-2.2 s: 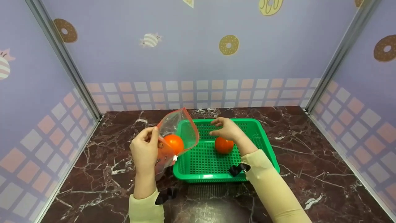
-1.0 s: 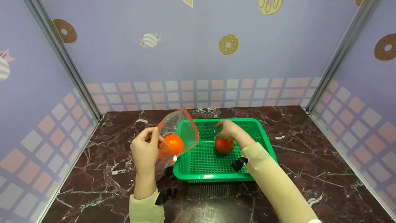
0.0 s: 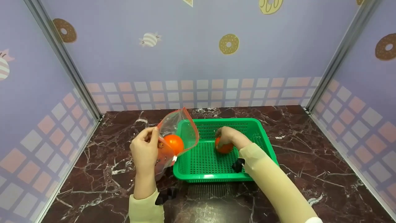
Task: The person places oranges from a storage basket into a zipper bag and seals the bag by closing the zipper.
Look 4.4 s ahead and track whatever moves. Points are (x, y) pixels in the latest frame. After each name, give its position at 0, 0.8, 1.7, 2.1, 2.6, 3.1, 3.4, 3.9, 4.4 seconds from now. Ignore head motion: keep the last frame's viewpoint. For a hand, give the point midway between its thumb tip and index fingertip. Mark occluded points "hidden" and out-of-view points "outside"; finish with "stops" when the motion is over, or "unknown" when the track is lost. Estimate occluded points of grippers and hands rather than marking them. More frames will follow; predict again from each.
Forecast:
orange: (224, 144) (224, 144) (223, 143) (223, 141) (221, 138) (219, 135) (220, 133) (219, 131) (218, 129)
right hand: (214, 140) (215, 140) (214, 138) (214, 137) (213, 134) (212, 130) (212, 128) (212, 126) (212, 123)

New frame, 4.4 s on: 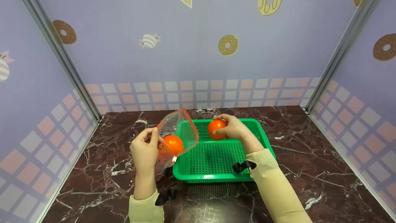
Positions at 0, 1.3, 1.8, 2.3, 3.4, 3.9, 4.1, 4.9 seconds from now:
orange: (217, 129) (214, 125) (212, 124) (211, 123) (202, 122) (193, 123) (188, 124) (180, 126)
right hand: (211, 124) (208, 119) (207, 117) (205, 116) (195, 115) (187, 117) (181, 119) (173, 121)

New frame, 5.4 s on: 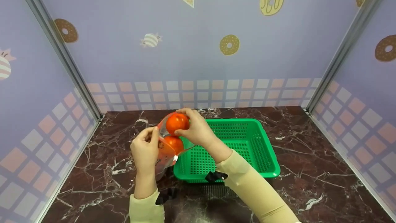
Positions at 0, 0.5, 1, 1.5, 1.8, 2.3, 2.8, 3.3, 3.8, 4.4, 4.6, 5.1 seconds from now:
clear zipper bag with red seal: (171, 142) (173, 142) (173, 142) (166, 138) (159, 136) (157, 138) (159, 140) (152, 139) (147, 140) (142, 146) stops
orange: (178, 125) (176, 124) (175, 124) (163, 133) (163, 133) (163, 131) (163, 130) (162, 132) (163, 144) stops
left hand: (157, 125) (156, 125) (155, 125) (149, 120) (139, 112) (140, 113) (153, 144) (132, 126) (120, 114) (104, 121) (96, 126) (95, 130)
right hand: (174, 120) (187, 116) (193, 139) (185, 131) (177, 121) (168, 117) (167, 117) (175, 107) (178, 104) (176, 111) (174, 110) (157, 106)

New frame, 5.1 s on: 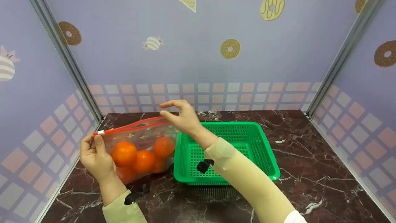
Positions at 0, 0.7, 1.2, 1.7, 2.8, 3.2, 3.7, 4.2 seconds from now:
left hand: (96, 131) (105, 130) (110, 130) (110, 130) (107, 130) stops
right hand: (158, 109) (117, 127) (113, 130) (114, 130) (120, 130) (121, 131) (123, 130) (126, 131)

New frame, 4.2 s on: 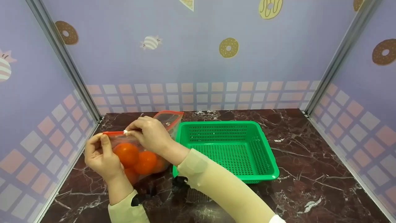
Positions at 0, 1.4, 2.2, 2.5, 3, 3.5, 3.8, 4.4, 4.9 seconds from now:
left hand: (104, 131) (100, 133) (98, 133) (97, 134) (96, 134) (95, 135) stops
right hand: (124, 131) (132, 130) (139, 127) (141, 127) (144, 125) (146, 124) (148, 123) (153, 122) (157, 121)

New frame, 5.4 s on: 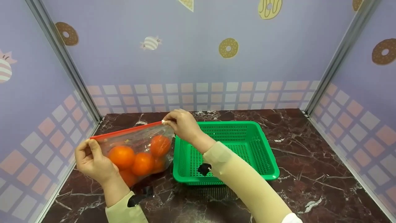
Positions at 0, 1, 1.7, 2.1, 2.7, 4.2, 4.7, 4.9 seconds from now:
clear zipper bag with red seal: (138, 150) (137, 150) (137, 150) (137, 150) (136, 151) (150, 148) (144, 148) (139, 150)
orange: (160, 145) (159, 145) (158, 145) (158, 145) (157, 145) (133, 137) (128, 143) (124, 149)
left hand: (92, 137) (89, 137) (89, 138) (87, 139) (88, 138) (155, 127) (120, 129) (109, 140)
right hand: (161, 120) (168, 118) (171, 117) (173, 117) (160, 130) (150, 147) (152, 141) (151, 138)

